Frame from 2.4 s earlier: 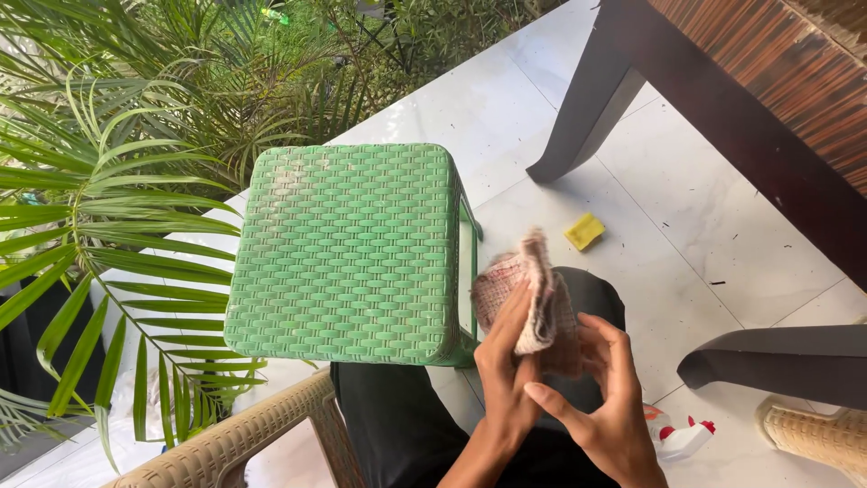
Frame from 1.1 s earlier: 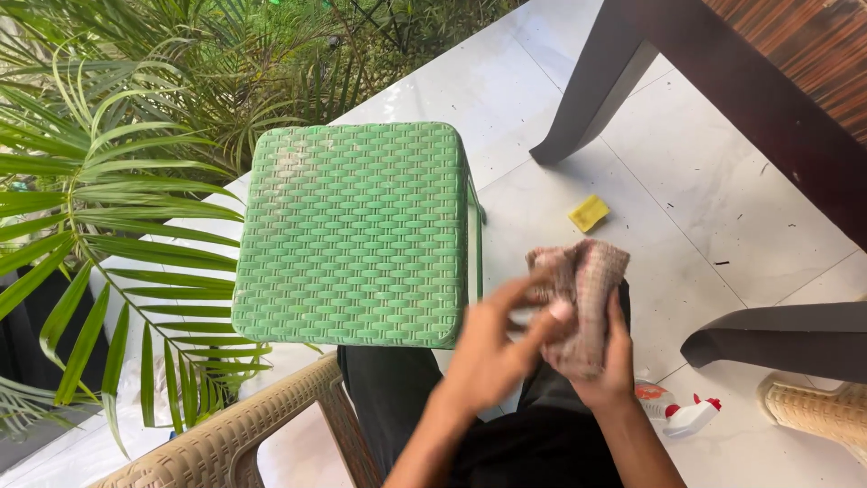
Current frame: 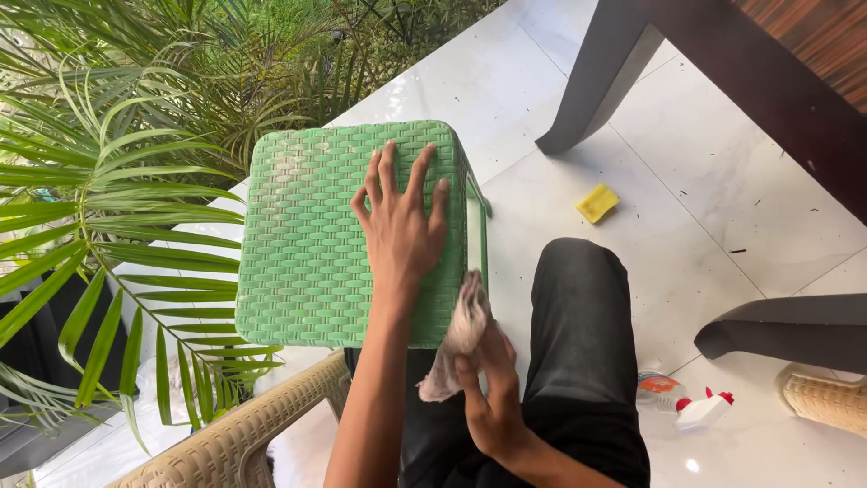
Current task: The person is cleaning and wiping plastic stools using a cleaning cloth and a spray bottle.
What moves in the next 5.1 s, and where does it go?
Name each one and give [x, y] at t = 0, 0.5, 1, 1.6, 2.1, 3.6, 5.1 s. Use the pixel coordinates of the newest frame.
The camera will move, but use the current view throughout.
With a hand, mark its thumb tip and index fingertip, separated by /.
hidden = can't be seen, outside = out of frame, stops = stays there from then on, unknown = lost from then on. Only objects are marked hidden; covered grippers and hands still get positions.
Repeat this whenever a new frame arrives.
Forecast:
green plastic stool: [354, 233] [350, 237] [352, 226] [353, 234] [360, 226] [363, 214] [353, 228]
beige checked cleaning cloth: [458, 336] [451, 280] [472, 271] [462, 324] [473, 325] [489, 304] [489, 305]
left hand: [442, 185]/[429, 147] [435, 186]/[423, 150] [409, 263]/[368, 193] [413, 261]/[365, 196] [415, 261]/[371, 197] [420, 246]/[372, 188] [410, 259]/[365, 198]
right hand: [462, 357]/[468, 316] [441, 313]/[457, 269] [479, 277]/[478, 242] [462, 318]/[471, 264] [475, 331]/[488, 272] [507, 297]/[495, 281] [497, 290]/[486, 284]

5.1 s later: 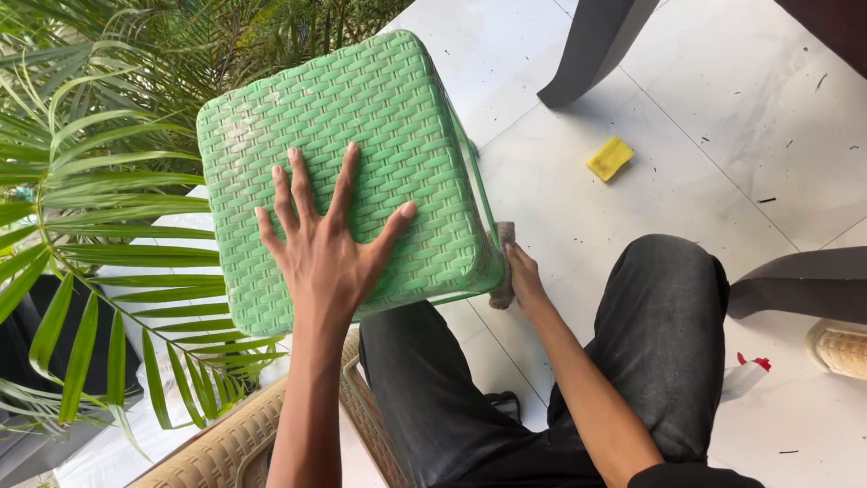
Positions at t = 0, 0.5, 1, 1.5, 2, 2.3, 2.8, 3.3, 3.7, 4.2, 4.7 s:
green plastic stool: [340, 184] [349, 222] [361, 206] [350, 202] [355, 219] [354, 216] [357, 222] [353, 217] [356, 214] [352, 222] [350, 210]
beige checked cleaning cloth: [503, 264] [508, 295] [510, 231] [502, 237] [501, 198] [497, 181] [489, 147] [478, 101] [477, 86] [472, 96] [476, 136]
left hand: [411, 214]/[350, 147] [413, 258]/[366, 187] [504, 58]/[467, 80] [496, 66]/[459, 85] [490, 71]/[455, 92] [493, 68]/[458, 84] [496, 53]/[448, 65] [494, 52]/[447, 73] [498, 50]/[453, 75] [493, 58]/[449, 71] [486, 66]/[448, 83]
right hand: [509, 247]/[497, 243] [499, 268]/[504, 278] [502, 230]/[505, 241] [495, 231]/[500, 226] [497, 146]/[487, 166] [480, 90]/[458, 89] [486, 103]/[459, 109] [481, 120]/[467, 116] [475, 108]/[464, 91] [455, 117]/[450, 90] [497, 138]/[474, 137]

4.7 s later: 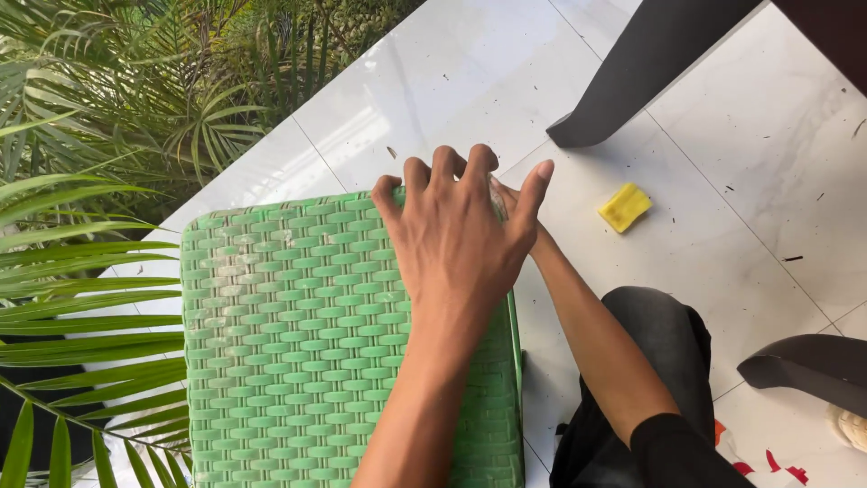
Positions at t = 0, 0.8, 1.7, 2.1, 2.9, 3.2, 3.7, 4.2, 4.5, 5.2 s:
green plastic stool: [349, 352] [363, 340] [346, 362] [350, 339] [345, 294] [352, 275] [375, 329] [322, 336] [336, 334] [325, 341]
beige checked cleaning cloth: [496, 198] [514, 211] [507, 165] [524, 220] [549, 380] [573, 254] [522, 153] [483, 471] [497, 190] [494, 456]
left hand: [547, 170]/[485, 173] [545, 169]/[489, 178] [540, 140]/[462, 98] [444, 37]/outside [450, 170]/[365, 79] [403, 120]/[304, 66] [273, 202]/[187, 212] [454, 152]/[420, 155] [459, 161]/[425, 162] [460, 160]/[422, 161]
right hand: [524, 206]/[492, 195] [529, 201]/[488, 209] [525, 190]/[497, 155] [513, 194]/[495, 179] [539, 410]/[530, 340] [542, 263]/[557, 237] [483, 171]/[481, 157] outside/[482, 427] [516, 235]/[527, 159] [495, 454]/[522, 356]

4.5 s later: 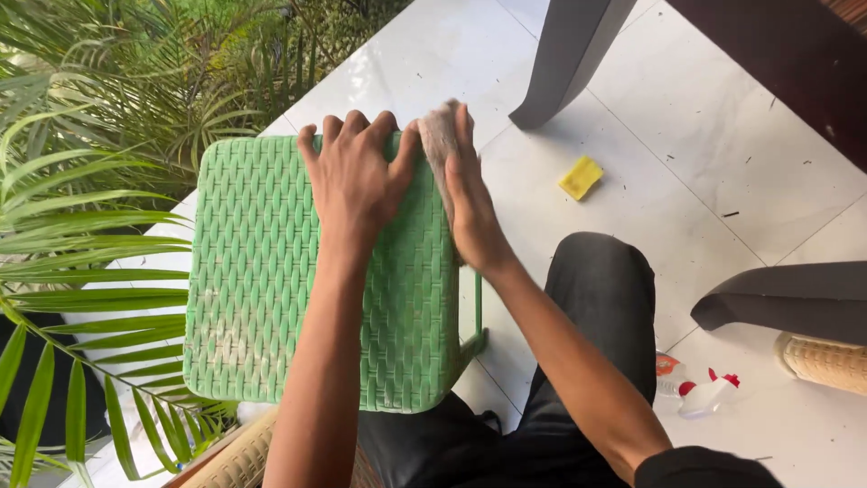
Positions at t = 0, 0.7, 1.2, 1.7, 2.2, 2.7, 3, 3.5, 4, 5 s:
green plastic stool: [325, 268] [317, 274] [316, 276] [322, 276] [327, 265] [344, 279] [342, 276] [343, 274] [335, 274] [310, 285]
beige checked cleaning cloth: [440, 149] [446, 346] [449, 325] [451, 361] [465, 145] [462, 172] [467, 178] [477, 203] [490, 214] [483, 268]
left hand: [411, 129]/[390, 137] [410, 126]/[387, 135] [417, 134]/[391, 140] [420, 136]/[395, 138] [426, 137]/[401, 144] [424, 147]/[395, 163] [426, 144]/[395, 159] [429, 142]/[399, 157] [432, 145]/[400, 153] [418, 142]/[389, 146]
right hand: [454, 179]/[463, 128] [445, 339]/[467, 274] [447, 322]/[472, 260] [448, 366]/[467, 311] [474, 157]/[448, 153] [480, 164]/[463, 163] [491, 173]/[464, 177] [492, 181]/[470, 186] [493, 226]/[489, 223] [477, 265]/[477, 265]

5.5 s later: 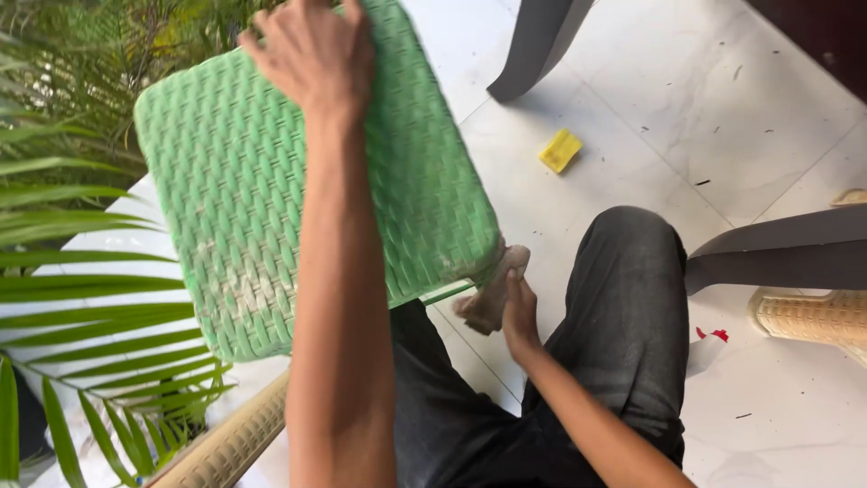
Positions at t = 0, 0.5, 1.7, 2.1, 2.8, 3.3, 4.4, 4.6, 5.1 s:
green plastic stool: [314, 183] [306, 177] [300, 163] [293, 155] [288, 157] [289, 156] [282, 180] stops
beige checked cleaning cloth: [490, 291] [492, 251] [485, 257] [481, 255] [479, 258] [481, 253] [472, 241] stops
left hand: outside/[315, 13] outside/[295, 9] outside outside outside outside outside/[285, 11] outside/[289, 9] outside
right hand: [513, 272]/[496, 275] [511, 239]/[497, 230] [489, 253]/[483, 237] [479, 259]/[484, 239] [483, 253]/[480, 236] [489, 250]/[496, 225] [481, 233]/[463, 209] [484, 236]/[467, 207] [482, 227]/[462, 205]

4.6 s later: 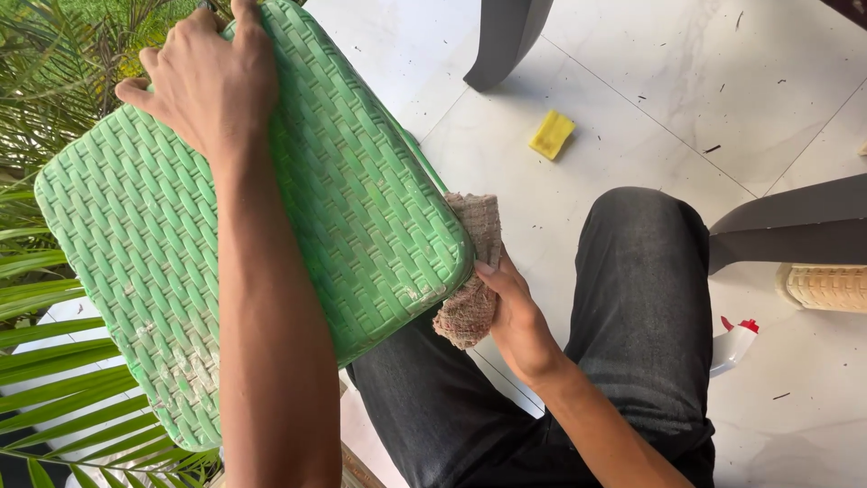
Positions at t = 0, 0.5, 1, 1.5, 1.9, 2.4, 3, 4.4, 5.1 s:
left hand: outside/[219, 30] outside/[211, 19] outside/[210, 26] [230, 4]/[209, 23] [228, 2]/[207, 15] [229, 0]/[210, 21] [229, 5]/[211, 19] [227, 2]/[211, 29] [227, 2]/[212, 32]
right hand: [486, 266]/[461, 230] [482, 256]/[456, 228] [480, 249]/[462, 213] [482, 245]/[489, 201] [480, 250]/[485, 201] [481, 250]/[470, 202] [479, 252]/[474, 201] [477, 244]/[455, 205] [481, 243]/[473, 197]

